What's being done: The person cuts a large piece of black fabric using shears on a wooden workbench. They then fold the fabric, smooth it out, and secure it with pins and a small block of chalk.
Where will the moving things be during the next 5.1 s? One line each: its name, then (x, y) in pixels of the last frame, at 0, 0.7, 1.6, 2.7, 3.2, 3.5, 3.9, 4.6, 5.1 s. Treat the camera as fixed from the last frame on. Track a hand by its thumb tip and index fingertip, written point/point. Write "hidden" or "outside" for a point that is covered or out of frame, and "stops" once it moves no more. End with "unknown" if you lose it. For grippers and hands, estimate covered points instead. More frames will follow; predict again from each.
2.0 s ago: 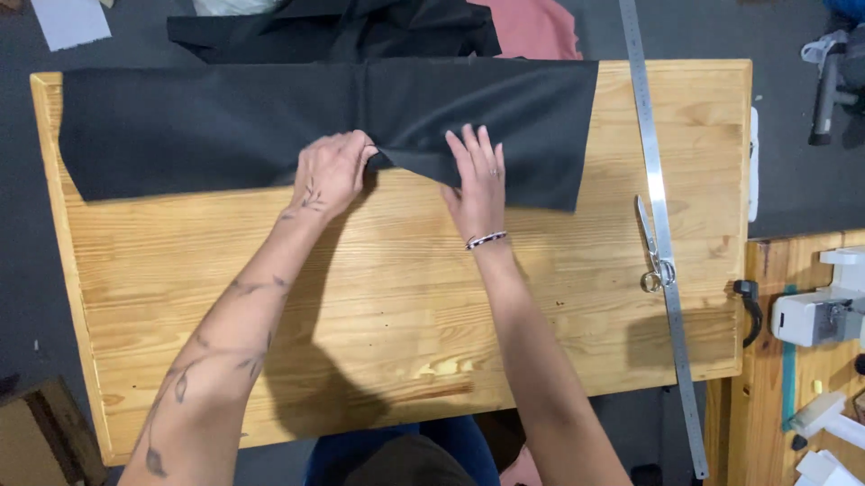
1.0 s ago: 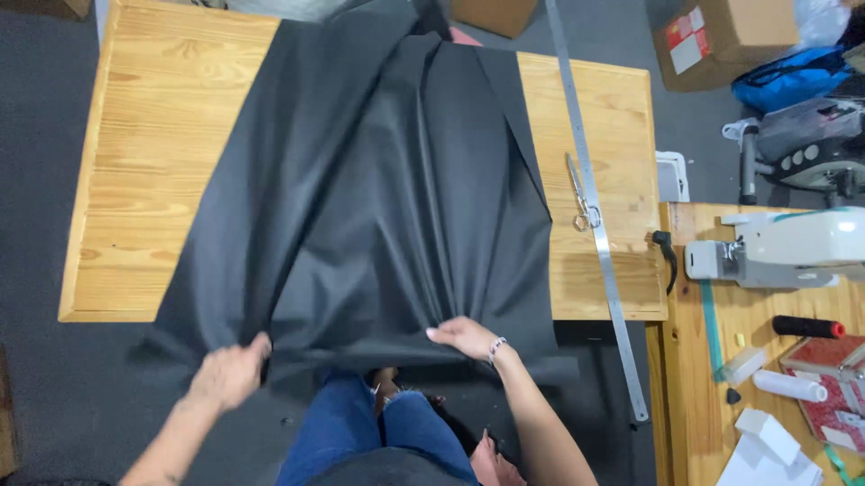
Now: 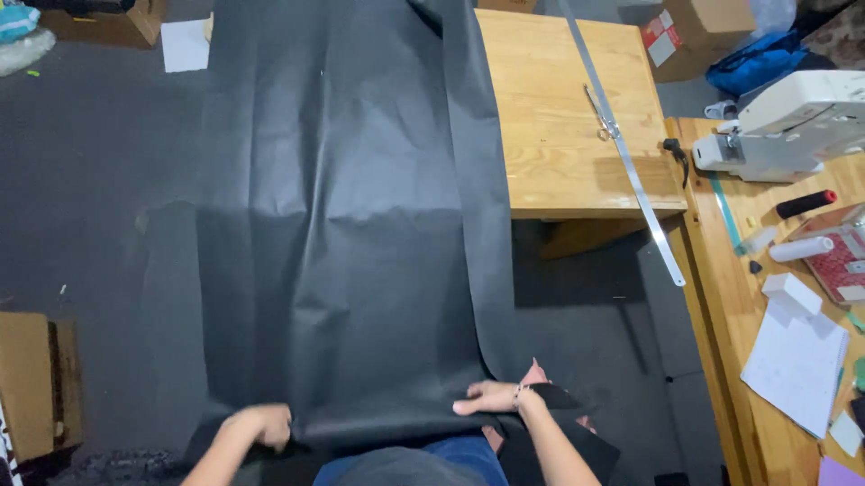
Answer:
large black fabric sheet: (358, 229) (359, 179) outside outside outside outside outside outside (384, 21)
left hand: (278, 452)/(277, 446) (268, 321)/(266, 323) outside unknown
right hand: (454, 406)/(468, 408) (443, 160)/(423, 149) (492, 133)/(486, 125) outside outside outside (547, 15)/(568, 26) outside (583, 88)/(604, 106)

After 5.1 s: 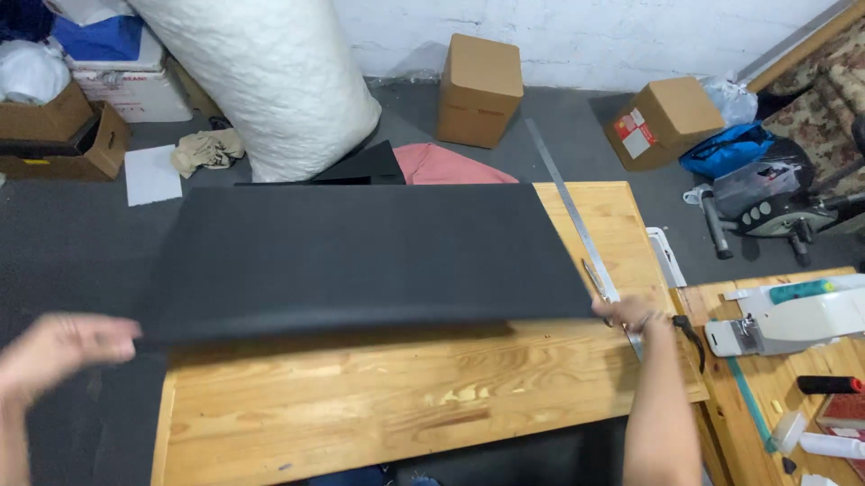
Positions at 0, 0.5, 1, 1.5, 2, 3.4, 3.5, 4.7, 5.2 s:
large black fabric sheet: (365, 259) (359, 361) (383, 349) (376, 327) (367, 314) (393, 330) (383, 334) (373, 327) (363, 336)
left hand: (131, 352)/(140, 328) outside (313, 423)/(281, 394) (327, 404)/(301, 367) (369, 298)/(359, 286) (359, 266)/(355, 253) (349, 281)/(341, 274) (312, 244)/(288, 233) (230, 267)/(213, 262)
right hand: (587, 301)/(613, 322) outside (558, 377)/(589, 364) (561, 405)/(591, 403) (541, 294)/(552, 301) (535, 256)/(547, 254) (535, 258)/(535, 259) (541, 254)/(555, 258) (546, 253)/(562, 260)

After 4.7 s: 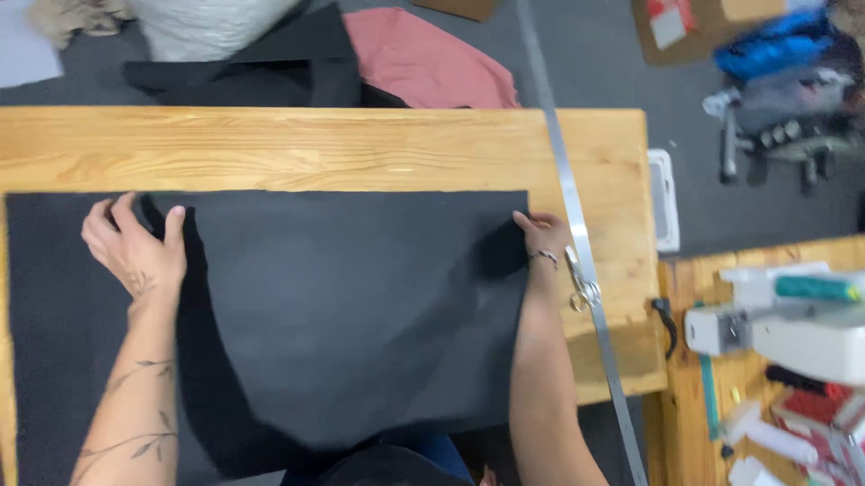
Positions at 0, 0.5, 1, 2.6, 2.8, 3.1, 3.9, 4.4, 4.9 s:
large black fabric sheet: (277, 327) (304, 326) (333, 325) (279, 319) stops
translucent plastic pin container: (739, 423) (739, 423) (739, 423) (739, 423) (739, 423) (739, 423) (739, 423) (738, 408) (555, 328)
left hand: (178, 211)/(131, 199) (59, 244)/(28, 237) (27, 225)/(9, 224) unknown
right hand: (514, 213)/(531, 218) (521, 211)/(540, 219) (519, 214)/(537, 220) (503, 215)/(523, 202) (486, 218)/(525, 201) (483, 219)/(525, 201) (630, 394)/(634, 394) (718, 407)/(744, 418) (533, 324)/(554, 317)

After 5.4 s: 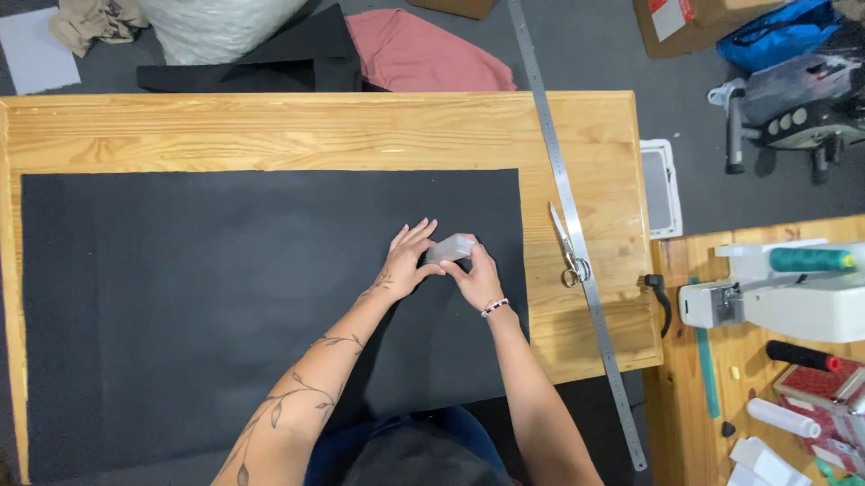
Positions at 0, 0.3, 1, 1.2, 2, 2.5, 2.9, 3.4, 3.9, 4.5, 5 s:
translucent plastic pin container: (446, 251) (445, 262) (436, 243) (412, 236) (374, 159) (358, 124) stops
translucent container lid with tab: (458, 244) (509, 240) (537, 246) stops
left hand: (448, 271)/(439, 247) (444, 274)/(439, 251) (425, 250)/(435, 229) (398, 243)/(407, 222) (384, 174)/(381, 153) (374, 143)/(362, 119) (373, 187)/(371, 172) (373, 184)/(370, 169) (383, 184)/(381, 178) (383, 179)/(377, 179) (377, 192)/(377, 155)
right hand: (436, 263)/(455, 237) (503, 249)/(517, 231) (452, 246)/(452, 234) (438, 241)/(433, 229) (426, 235)/(427, 228) (468, 242)/(462, 240) (495, 277)/(496, 273) (449, 222)/(446, 221) (407, 184)/(412, 174) (392, 176)/(392, 174) (382, 169)/(383, 164)

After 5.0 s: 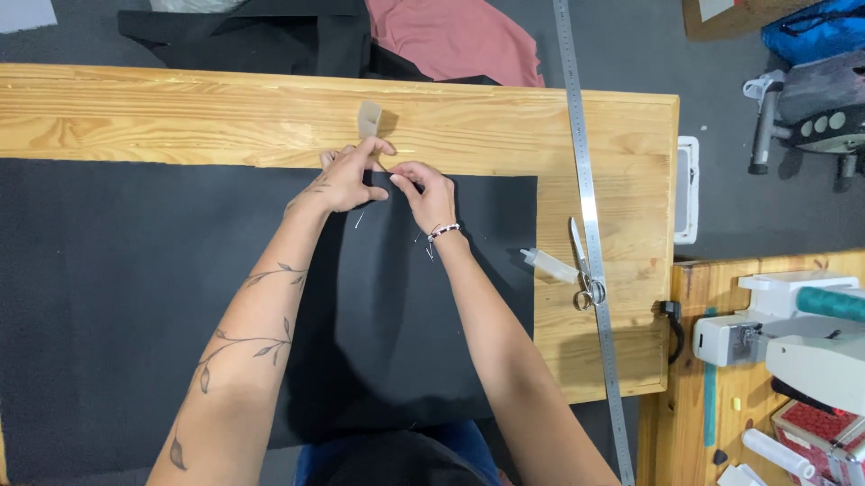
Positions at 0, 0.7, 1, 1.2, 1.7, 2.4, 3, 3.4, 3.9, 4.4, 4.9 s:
large black fabric sheet: (264, 308) (265, 303) (256, 303) (265, 298) (280, 296) (279, 308) (277, 305) (275, 306) (270, 306) (280, 305) (289, 301)
silver straight pin: (389, 174) (393, 188) stops
left hand: (383, 200)/(386, 157) (384, 197)/(376, 176) (314, 189)/(313, 176) (231, 174)/(229, 161) (187, 171)/(182, 167) (162, 173)/(171, 183) (178, 175)/(177, 179) (164, 175)/(165, 178) (167, 176)/(175, 169) (188, 189)/(199, 175) (178, 180)/(180, 167)
right hand: (391, 175)/(392, 168) (402, 182)/(394, 172) (410, 184)/(409, 164) (410, 180)/(407, 175) (394, 186)/(397, 183) (339, 210)/(346, 211) (335, 224)/(347, 220) (206, 161)/(208, 153) (196, 167)/(198, 167) (199, 169)/(198, 162) (274, 186)/(268, 177)

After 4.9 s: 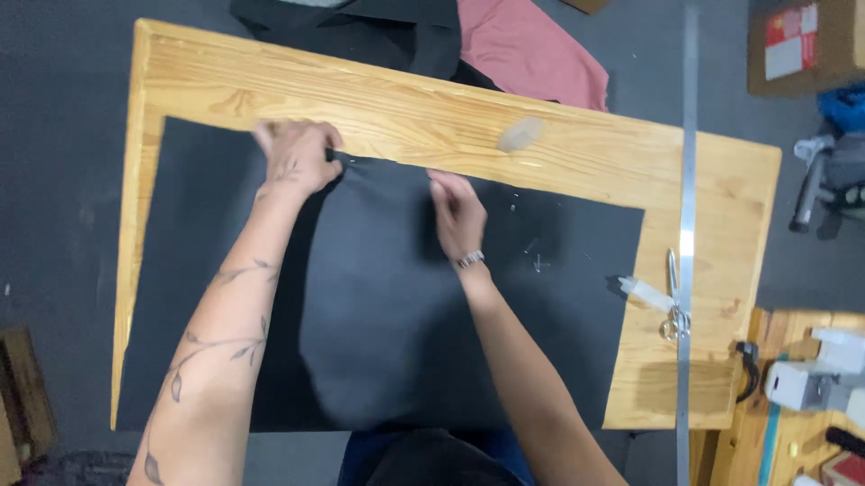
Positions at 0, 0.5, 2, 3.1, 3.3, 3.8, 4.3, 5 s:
silver straight pin: hidden hidden (589, 276) (591, 289) (592, 287) (618, 279) stops
left hand: (336, 163)/(338, 152) (425, 227)/(422, 197) (602, 257)/(617, 238) (631, 289)/(640, 281) (631, 289)/(643, 283) (632, 297)/(647, 286) (572, 395)/(594, 365) (606, 434)/(618, 423)
right hand: (436, 181)/(430, 172) (547, 275)/(565, 266) (619, 286)/(618, 287) (614, 296)/(613, 297) (617, 291)/(615, 292) (643, 292)/(650, 299) (533, 271)/(537, 272) (607, 436)/(607, 436)

